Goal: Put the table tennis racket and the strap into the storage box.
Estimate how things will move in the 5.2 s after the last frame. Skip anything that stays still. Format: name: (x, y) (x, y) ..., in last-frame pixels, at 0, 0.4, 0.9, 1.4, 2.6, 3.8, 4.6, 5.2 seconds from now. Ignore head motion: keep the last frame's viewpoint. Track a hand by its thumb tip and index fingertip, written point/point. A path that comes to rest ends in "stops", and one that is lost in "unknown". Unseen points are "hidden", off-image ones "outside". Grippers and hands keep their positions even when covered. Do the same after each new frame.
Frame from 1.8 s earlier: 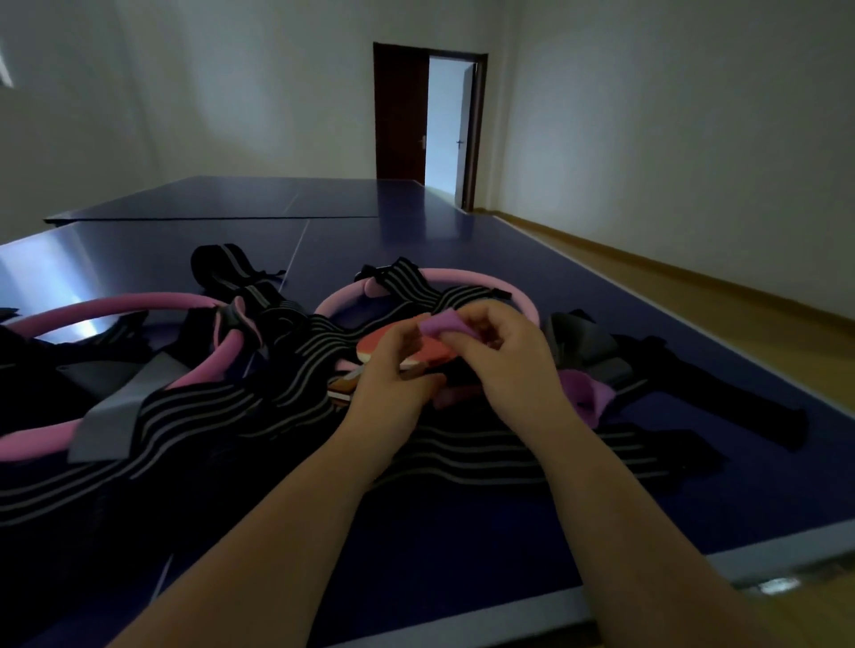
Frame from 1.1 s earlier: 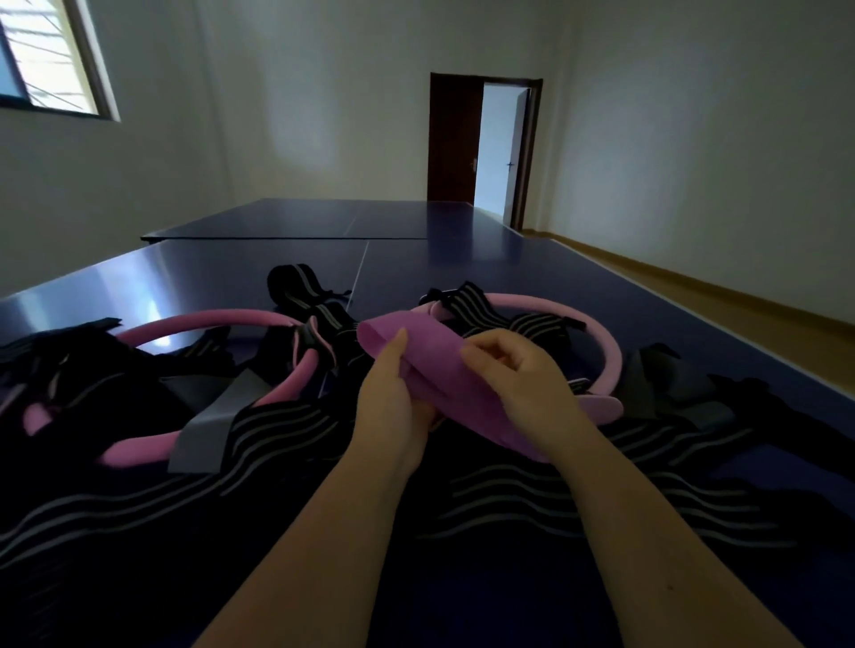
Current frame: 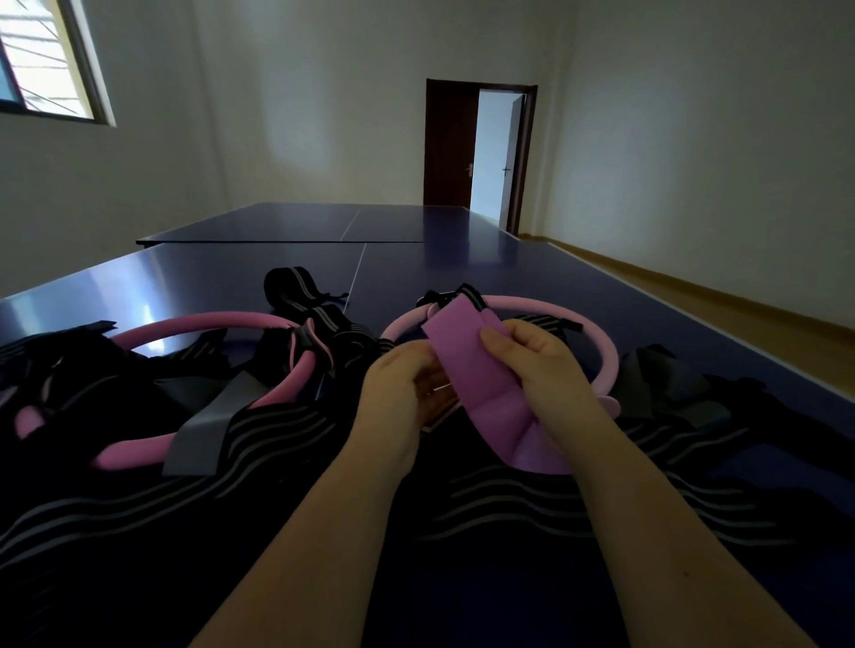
purple resistance band: (492, 387) (468, 407) (476, 407) (456, 343) (513, 385) (610, 429) (506, 359) (268, 261)
dark gray resistance band: (665, 387) (665, 387) (665, 387) (665, 387) (665, 387) (661, 380) (632, 349) (347, 414)
left hand: (437, 352)/(457, 346) (418, 348)/(417, 338) (445, 334)/(455, 331) (426, 251)/(447, 248) (470, 320)/(515, 346) (603, 360)/(636, 356) (508, 273)/(527, 263) (360, 269)/(371, 229)
right hand: (480, 332)/(469, 340) (452, 352)/(454, 352) (460, 348)/(475, 346) (449, 365)/(472, 320) (511, 317)/(500, 302) (631, 406)/(636, 400) (595, 255)/(611, 264) (370, 169)/(414, 250)

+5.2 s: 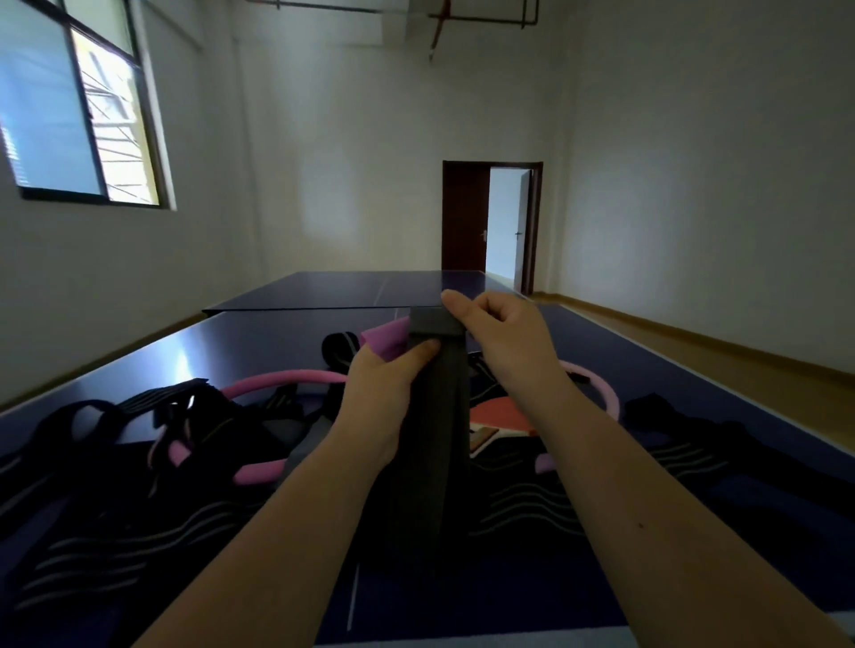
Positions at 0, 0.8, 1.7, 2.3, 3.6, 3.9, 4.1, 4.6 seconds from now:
purple resistance band: (386, 339) (354, 490) (286, 512) (260, 548) (216, 528) (216, 523) (236, 530) hidden
dark gray resistance band: (430, 428) (312, 422) (264, 435) (230, 474) (205, 466) (233, 488) (251, 501) (310, 508)
light gray resistance band: (305, 444) hidden hidden (304, 442) (299, 440) (259, 389) (241, 432) (341, 433)
left hand: (435, 343)/(440, 320) (290, 337)/(345, 405) (294, 371)/(321, 376) (239, 396)/(266, 392) (175, 403)/(225, 410) (221, 431)/(255, 431) (229, 423)/(256, 419) (345, 402)/(352, 408)
right hand: (445, 292)/(466, 332) (353, 268)/(352, 282) (362, 359)/(354, 378) (289, 465)/(308, 445) (266, 460)/(284, 474) (262, 379)/(270, 382) (259, 431)/(252, 427) (370, 377)/(359, 452)

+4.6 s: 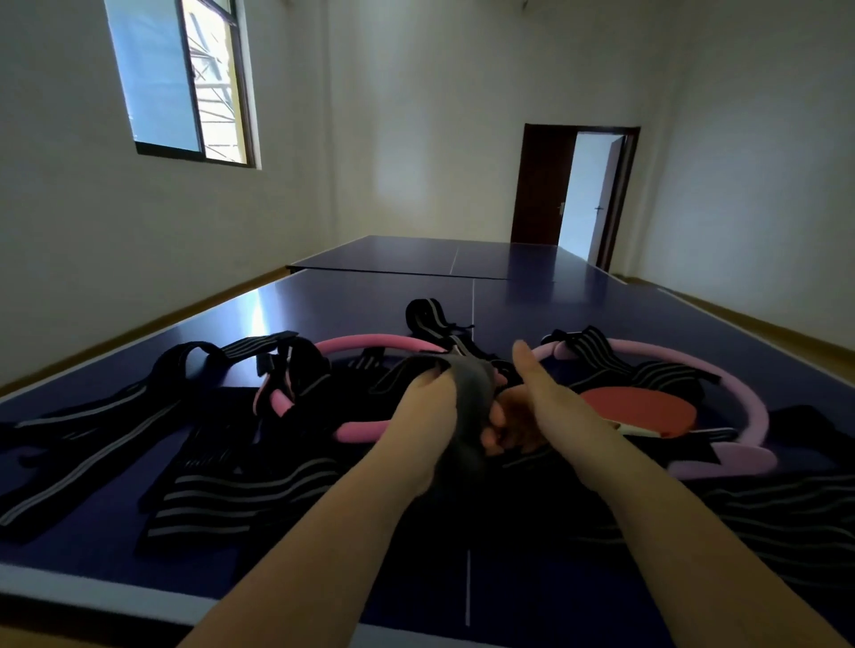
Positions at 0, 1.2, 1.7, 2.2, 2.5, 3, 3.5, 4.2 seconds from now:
purple resistance band: hidden (464, 490) (469, 486) (469, 485) (476, 476) (569, 458) (590, 481) (604, 405)
dark gray resistance band: (448, 488) (526, 413) (519, 463) (515, 462) (516, 461) hidden hidden hidden
light gray resistance band: (466, 408) (489, 400) (514, 414) (508, 414) (511, 414) (543, 359) (568, 384) (571, 425)
left hand: (472, 374)/(484, 381) (483, 375)/(498, 356) (513, 398)/(525, 372) (506, 395)/(499, 371) (513, 401)/(493, 381) (554, 394)/(557, 379) (572, 383)/(579, 365) (588, 355)/(601, 350)
right hand: (506, 349)/(490, 431) (532, 372)/(515, 377) (531, 379)/(514, 373) (530, 379)/(510, 386) (514, 386)/(506, 387) (572, 217)/(557, 236) (596, 240)/(571, 256) (648, 464)/(606, 431)

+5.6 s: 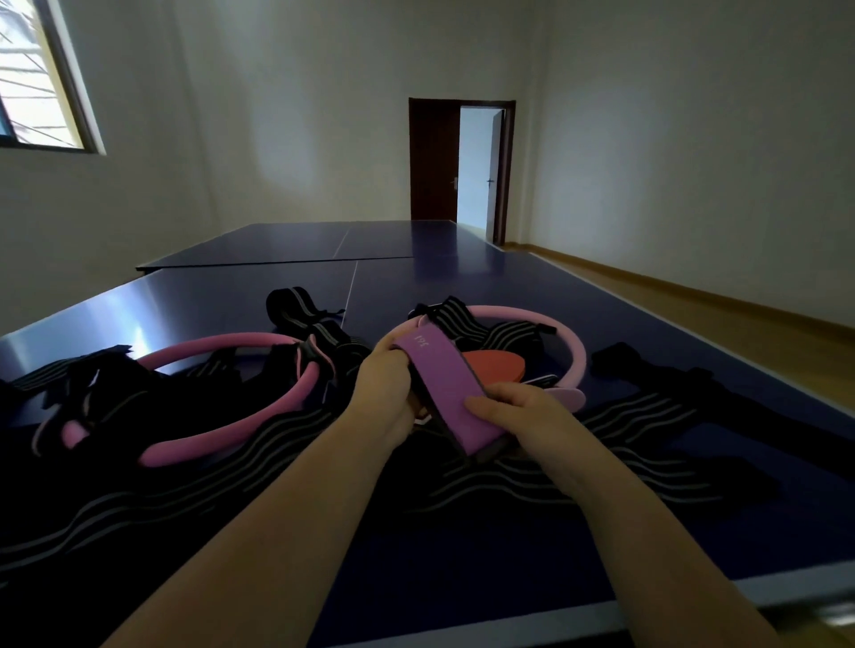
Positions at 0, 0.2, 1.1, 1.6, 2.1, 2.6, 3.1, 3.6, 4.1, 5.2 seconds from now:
purple resistance band: (449, 387) (447, 376) (472, 360) (470, 346) (422, 313) outside hidden outside outside outside
dark gray resistance band: (461, 448) (446, 401) (468, 371) (478, 357) (431, 336) outside hidden outside hidden hidden
light gray resistance band: (492, 450) (493, 419) hidden hidden (470, 277) outside outside outside hidden outside
red table tennis racket: (489, 369) (489, 369) (489, 369) (471, 365) (421, 324) outside hidden outside outside outside
left hand: (415, 342)/(430, 334) (418, 348)/(421, 329) (462, 352)/(441, 368) (443, 363)/(436, 365) (394, 328)/(382, 326) outside unknown
right hand: (465, 399)/(459, 402) (483, 393)/(477, 376) (496, 345)/(500, 337) (493, 331)/(493, 332) (457, 291)/(460, 286) outside unknown

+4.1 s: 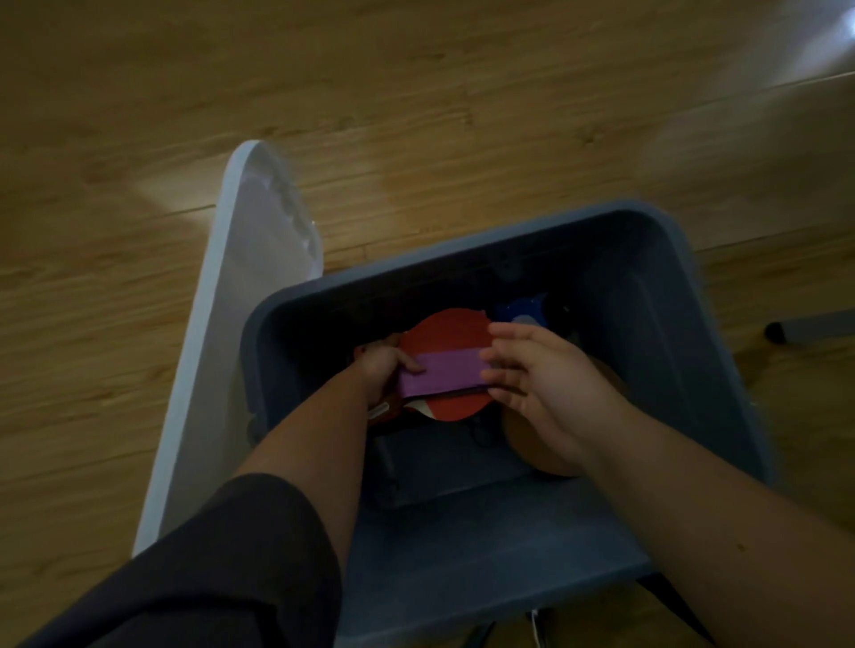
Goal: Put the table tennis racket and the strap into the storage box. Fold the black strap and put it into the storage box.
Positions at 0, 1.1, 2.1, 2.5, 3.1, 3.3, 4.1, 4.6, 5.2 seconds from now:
left hand: (424, 373)/(427, 343) (396, 345)/(388, 335) unknown
right hand: (495, 347)/(486, 330) (518, 339)/(504, 325) unknown

